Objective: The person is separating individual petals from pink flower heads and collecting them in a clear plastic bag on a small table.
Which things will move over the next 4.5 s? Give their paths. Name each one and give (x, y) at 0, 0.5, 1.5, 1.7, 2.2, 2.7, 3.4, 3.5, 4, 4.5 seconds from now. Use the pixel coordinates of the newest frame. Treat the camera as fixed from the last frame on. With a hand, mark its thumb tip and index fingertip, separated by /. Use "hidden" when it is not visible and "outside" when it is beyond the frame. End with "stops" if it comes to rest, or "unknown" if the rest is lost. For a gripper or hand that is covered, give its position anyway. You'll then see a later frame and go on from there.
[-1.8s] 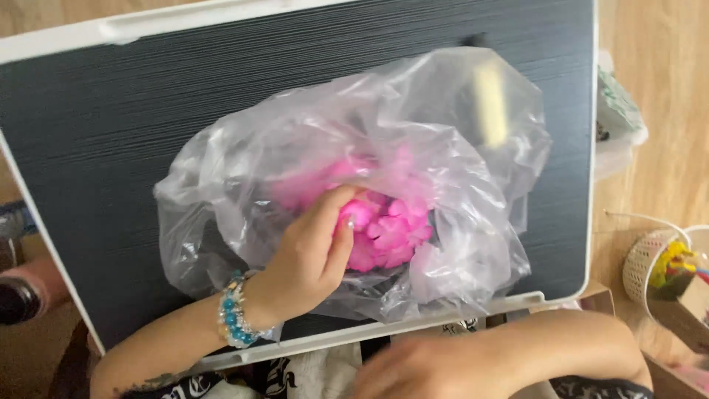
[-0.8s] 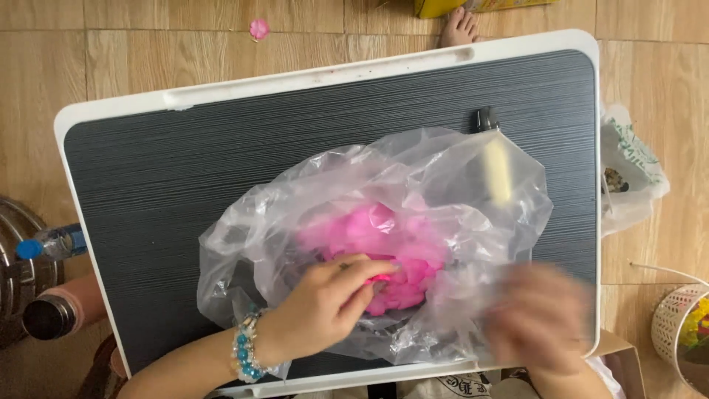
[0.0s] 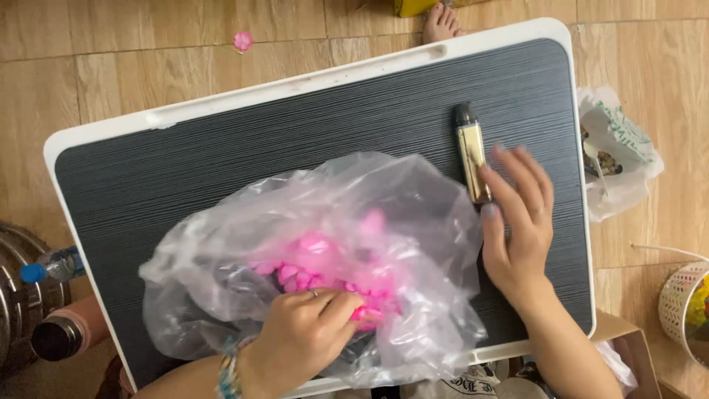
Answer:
gold and black vape: (472, 154) (488, 174) (470, 331) (460, 335) (455, 337) (436, 315) (443, 326) (448, 331) (440, 363) (447, 350)
clear plastic bag of pink petals: (319, 272) (320, 271) (327, 254) (324, 251) (328, 249) (335, 249) (330, 261) (334, 260) (327, 255) (324, 256)
bunch of pink flower petals: (357, 313) (354, 301) (350, 306) (347, 305) (352, 304) (366, 301) (369, 301) (370, 302) (350, 307) (333, 311)
left hand: (365, 311)/(350, 313) (367, 306)/(361, 293) (356, 302)/(344, 291) (356, 305)/(347, 294) (361, 305)/(352, 294) (369, 297)/(360, 289) (361, 297)/(362, 289) (374, 299)/(366, 287) (355, 308)/(349, 296) (326, 302)/(337, 282)
right hand: (495, 202)/(481, 169) (494, 187)/(505, 174) (481, 350)/(473, 366) (492, 362)/(476, 371) (494, 362)/(463, 354) (456, 352)/(424, 348) (444, 364)/(432, 344) (464, 374)/(442, 353) (481, 386)/(447, 371) (480, 371)/(461, 363)

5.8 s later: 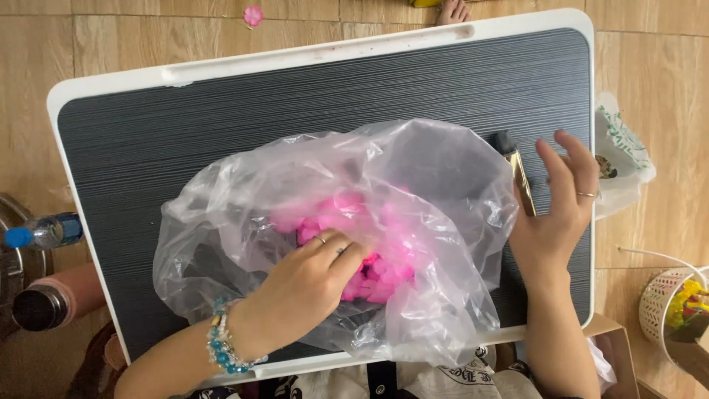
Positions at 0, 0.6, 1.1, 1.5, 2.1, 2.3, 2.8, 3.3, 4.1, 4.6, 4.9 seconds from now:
clear plastic bag of pink petals: (338, 242) (339, 246) (331, 245) (325, 235) (330, 231) (328, 231) (326, 228) (326, 234) (326, 241) stops
bunch of pink flower petals: (363, 262) (356, 260) (354, 262) (345, 262) (352, 265) (350, 265) (352, 274) (356, 279) (356, 280) (358, 285) (358, 290)
left hand: (344, 266)/(366, 250) (377, 264)/(358, 260) (362, 266)/(372, 258) (370, 276)/(363, 254) (355, 266)/(359, 260) (366, 275)/(338, 277) (366, 276)/(350, 276) (367, 275)/(354, 275) (361, 291)/(379, 276) (369, 285)/(356, 285) (375, 295)/(342, 294)
right hand: (514, 168)/(537, 144) (531, 289)/(519, 267) (378, 289)/(380, 271) (372, 279)/(369, 260) (385, 268)/(402, 265) (377, 290)/(388, 278) (378, 283)/(382, 272) (376, 286)/(370, 266) (396, 275)/(395, 272) (408, 275)/(396, 274) (384, 310)/(374, 291)

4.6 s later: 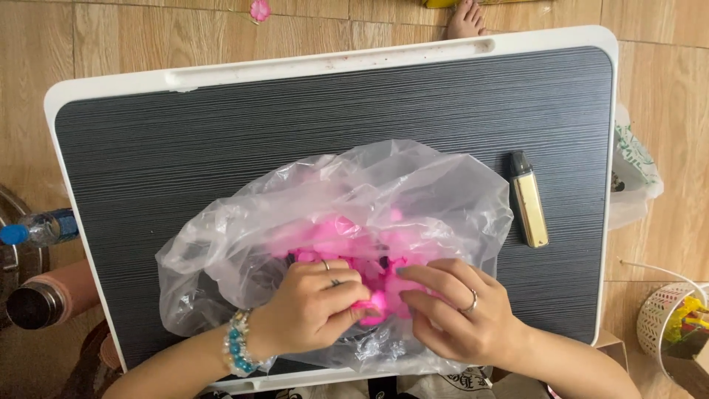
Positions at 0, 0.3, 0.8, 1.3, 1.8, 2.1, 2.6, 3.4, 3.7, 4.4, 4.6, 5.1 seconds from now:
bunch of pink flower petals: (369, 306) (368, 310) (382, 310) (363, 308) (362, 319) (372, 319) (366, 321) (361, 326) (377, 326) (348, 300) (356, 297) (368, 320)
left hand: (380, 308)/(366, 305) (385, 316)/(351, 312) (382, 310)/(386, 299) (366, 291)/(357, 299) (394, 350)/(340, 320) (386, 342)/(351, 322) (387, 322)/(345, 321) (391, 354)/(343, 324) (390, 346)/(370, 333) (371, 302)/(363, 304) (374, 305)/(355, 310) (384, 329)/(369, 322)
right hand: (420, 297)/(408, 295) (394, 333)/(385, 315) (401, 311)/(402, 305) (400, 317)/(396, 292) (389, 343)/(379, 325) (402, 330)/(391, 317) (405, 344)/(395, 337) (397, 354)/(389, 348) (399, 329)/(393, 322) (422, 306)/(419, 307) (418, 298)/(418, 301) (388, 329)/(386, 316)

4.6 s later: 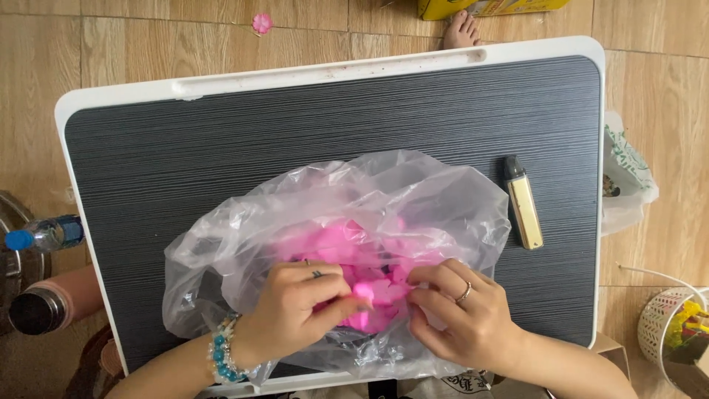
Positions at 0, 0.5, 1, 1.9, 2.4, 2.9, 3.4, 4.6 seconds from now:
bunch of pink flower petals: (354, 296) (366, 318) (364, 319) (332, 305) (346, 309) (357, 317) (349, 321) (333, 293)
left hand: (371, 303)/(354, 308) (382, 326)/(367, 319) (385, 328)/(359, 323) (374, 322)/(362, 288) (362, 315)/(375, 308) (372, 312)/(359, 308) (378, 343)/(336, 318) (346, 293)/(368, 281)
right hand: (415, 297)/(415, 300) (386, 328)/(384, 315) (394, 338)/(386, 330) (403, 316)/(398, 310) (404, 321)/(396, 315) (400, 331)/(392, 323) (390, 348)/(378, 338) (400, 327)/(397, 316)

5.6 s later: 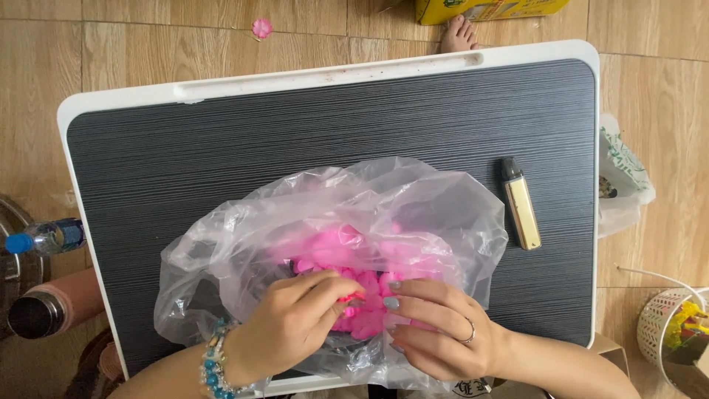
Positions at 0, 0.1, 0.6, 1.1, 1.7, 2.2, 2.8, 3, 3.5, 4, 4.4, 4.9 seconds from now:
bunch of pink flower petals: (347, 298) (343, 304) (320, 317) (337, 322) (353, 326) (327, 329) (345, 328) (358, 330) (350, 310) (354, 314) (341, 324) (353, 306)
left hand: (342, 296)/(358, 289) (339, 297)/(353, 294) (364, 348)/(327, 317) (371, 363)/(354, 324) (357, 325)/(365, 323) (360, 350)/(345, 332) (372, 361)/(373, 323) (364, 330)/(381, 327) (369, 337)/(389, 326) (351, 317)/(368, 309) (377, 370)/(362, 327) (350, 312)/(376, 293)

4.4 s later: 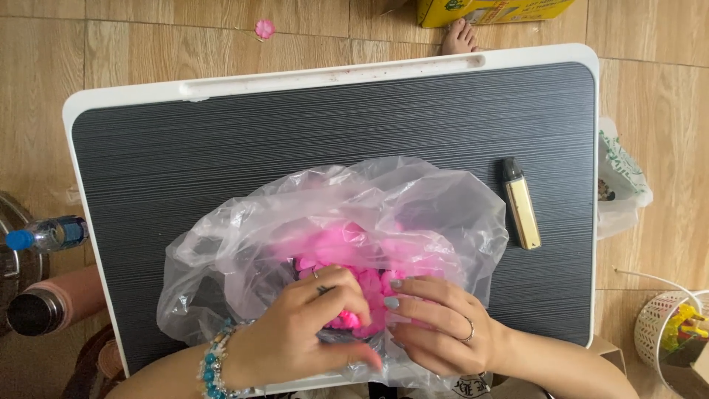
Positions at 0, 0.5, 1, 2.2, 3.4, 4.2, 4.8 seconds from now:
bunch of pink flower petals: (345, 319) (356, 302) (350, 290) (357, 314) (372, 330) (360, 345) (375, 316)
left hand: (380, 365)/(365, 322) (353, 308)/(379, 289) (361, 309)/(389, 293) (371, 329)/(382, 301) (383, 351)/(391, 337) (380, 346)/(381, 340) (368, 321)/(395, 305)
right hand: (402, 335)/(398, 326) (403, 333)/(397, 325) (404, 335)/(397, 327) (401, 338)/(397, 327) (398, 352)/(385, 339) (411, 361)/(394, 363) (411, 352)/(403, 348)

